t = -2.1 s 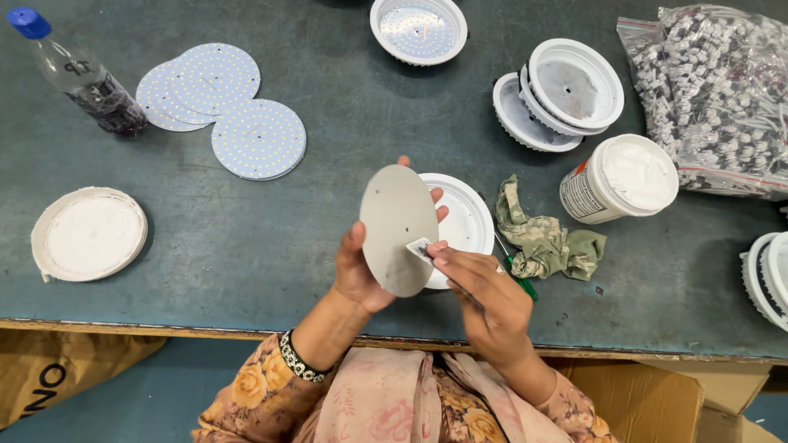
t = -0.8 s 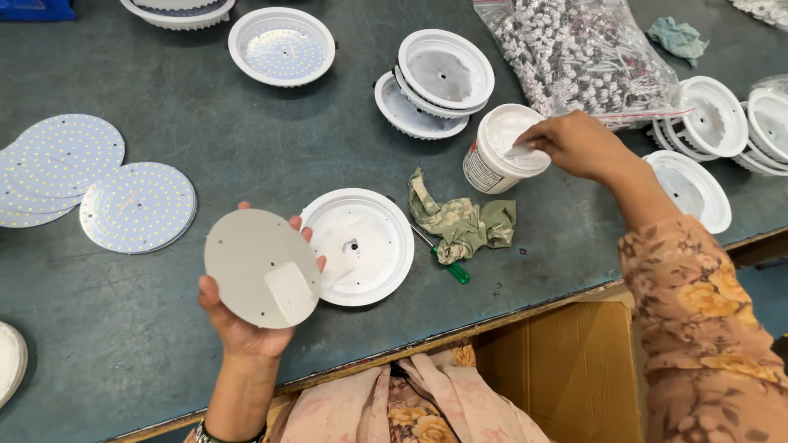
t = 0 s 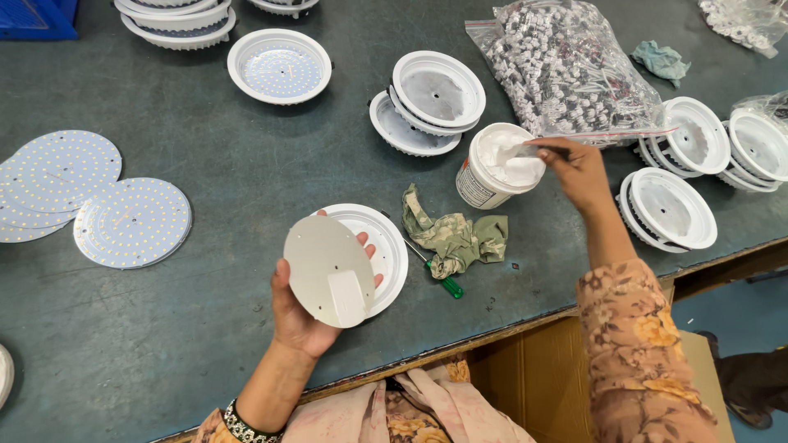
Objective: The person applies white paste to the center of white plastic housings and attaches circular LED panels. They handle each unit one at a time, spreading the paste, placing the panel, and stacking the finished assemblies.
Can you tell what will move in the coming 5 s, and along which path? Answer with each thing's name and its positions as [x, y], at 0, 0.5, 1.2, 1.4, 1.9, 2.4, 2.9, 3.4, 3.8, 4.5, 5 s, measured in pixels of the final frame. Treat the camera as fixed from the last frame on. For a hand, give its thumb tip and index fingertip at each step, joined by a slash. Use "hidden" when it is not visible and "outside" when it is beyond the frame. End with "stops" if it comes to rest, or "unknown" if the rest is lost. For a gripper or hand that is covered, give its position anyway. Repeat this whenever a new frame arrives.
round LED panel: [329, 271] [332, 274] [341, 284] [338, 294] [324, 295] [339, 287] [338, 283] [325, 284] [321, 282] [295, 279] [323, 289]
metal paste scraper: [532, 150] [555, 163] [436, 247] [388, 258] [350, 277] [372, 258] [369, 241] [345, 261] [332, 278] [297, 341] [345, 266]
left hand: [277, 263]/[325, 214] [277, 263]/[325, 218] [320, 308]/[328, 219] [326, 341]/[323, 222] [306, 342]/[314, 223] [351, 333]/[316, 222] [355, 340]/[317, 222] [328, 322]/[303, 225] [297, 299]/[316, 235] [233, 288]/[288, 232] [256, 273]/[331, 240]
right hand: [539, 154]/[531, 142] [560, 162]/[556, 150] [445, 251]/[437, 233] [392, 266]/[386, 243] [370, 294]/[361, 270] [373, 262]/[362, 245] [372, 239]/[361, 228] [345, 266]/[333, 246] [339, 286]/[321, 262] [345, 363]/[306, 347] [382, 277]/[356, 271]

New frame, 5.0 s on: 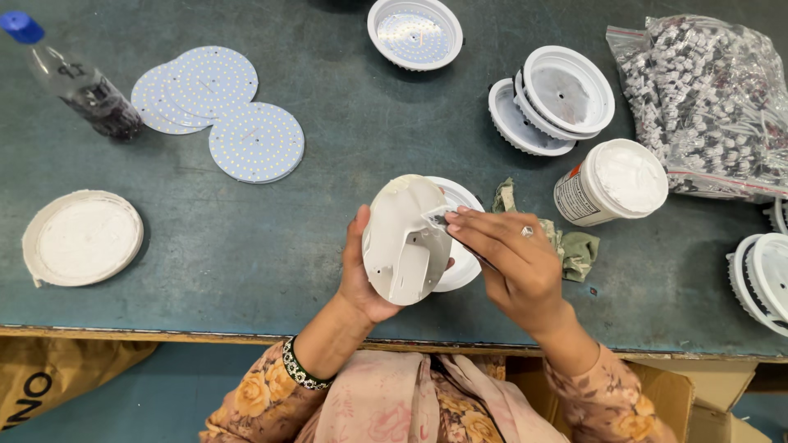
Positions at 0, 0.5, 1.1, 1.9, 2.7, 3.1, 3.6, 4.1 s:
round LED panel: [408, 240] [398, 235] [401, 237] [393, 247] [402, 238] [410, 236] [389, 231] [400, 226]
metal paste scraper: [443, 219] [441, 260] [437, 233] [443, 257] [450, 254] [448, 233] [436, 239] [446, 227]
left hand: [355, 207]/[425, 197] [346, 194]/[418, 180] [351, 197]/[421, 182] [346, 211]/[414, 190] [359, 198]/[423, 183] [369, 203]/[423, 178] [335, 196]/[402, 176] [351, 186]/[419, 173]
right hand: [476, 241]/[455, 226] [476, 276]/[452, 266] [458, 256]/[448, 235] [466, 279]/[448, 261] [479, 275]/[458, 259] [475, 251]/[460, 234] [466, 259]/[447, 242] [476, 249]/[460, 233]

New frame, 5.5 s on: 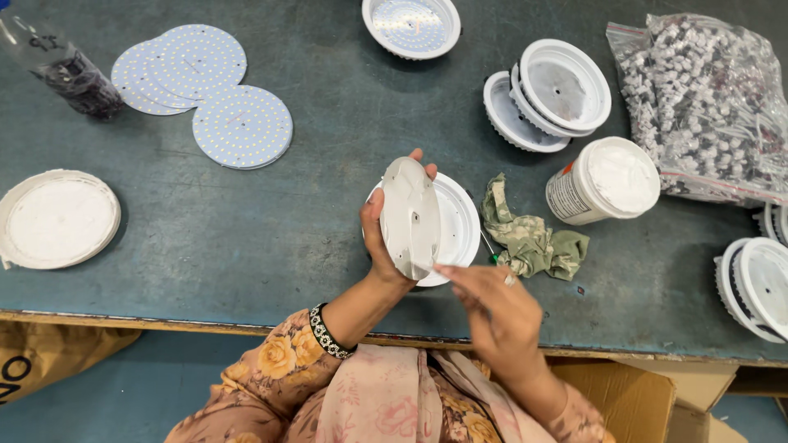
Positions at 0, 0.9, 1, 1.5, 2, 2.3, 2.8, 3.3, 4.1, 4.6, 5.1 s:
round LED panel: [410, 218] [437, 232] [436, 232] [426, 232] [421, 232] [422, 232] [408, 219] [442, 219] [427, 48] [413, 7] outside
metal paste scraper: [433, 269] [480, 254] [480, 255] [435, 281] [430, 276] [434, 253] [448, 286] [545, 268] [564, 280] [548, 280] [537, 282]
white round plastic housing: [432, 229] [432, 229] [432, 229] [432, 229] [432, 229] [432, 229] [432, 229] [432, 229] [431, 41] [419, 2] outside
left hand: [373, 192]/[417, 156] [417, 262]/[440, 161] [416, 260]/[439, 162] [387, 230]/[433, 161] [378, 217]/[429, 159] [382, 216]/[430, 160] [354, 188]/[412, 161] [472, 251]/[467, 167] [377, 48]/[367, 48] [386, 30]/[377, 42] outside
right hand: [468, 289]/[446, 262] [486, 250]/[475, 235] [486, 251]/[476, 236] [473, 295]/[459, 279] [459, 301]/[447, 282] [464, 275]/[452, 260] [483, 304]/[473, 292] [557, 278]/[559, 264] [585, 280]/[577, 271] [575, 280]/[569, 270] [561, 283]/[553, 272]

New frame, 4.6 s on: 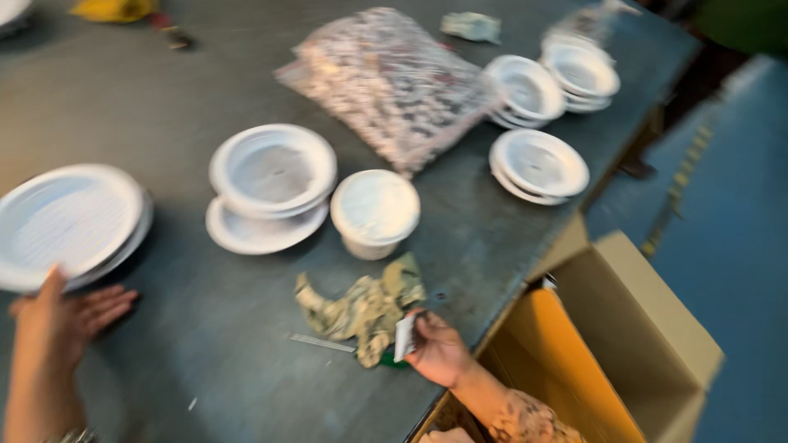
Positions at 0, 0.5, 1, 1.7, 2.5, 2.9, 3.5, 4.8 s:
round LED panel: [59, 231] [30, 152] [30, 152] [30, 152] [30, 152] [30, 152] [30, 152] hidden
metal paste scraper: [409, 336] [401, 351] [393, 344] [386, 184] [384, 188] [384, 225] [442, 200] [282, 414]
white round plastic housing: [59, 228] [29, 148] [29, 148] [29, 148] [29, 148] [29, 148] [29, 148] hidden
white round plastic housing: [273, 169] [273, 169] [263, 180] [258, 433] [301, 426] stops
left hand: [56, 266]/[63, 273] [115, 155]/[127, 159] [220, 182]/[199, 182] [193, 440]/[187, 432] [208, 428]/[227, 408] [203, 425]/[222, 403] [200, 417]/[216, 394] [227, 414]/[248, 424]
right hand: [425, 316]/[415, 312] [418, 334]/[405, 331] [405, 327]/[394, 324] [388, 186]/[390, 181] [384, 185]/[378, 177] [385, 226]/[375, 219] [445, 190]/[442, 188] [310, 435]/[282, 424]

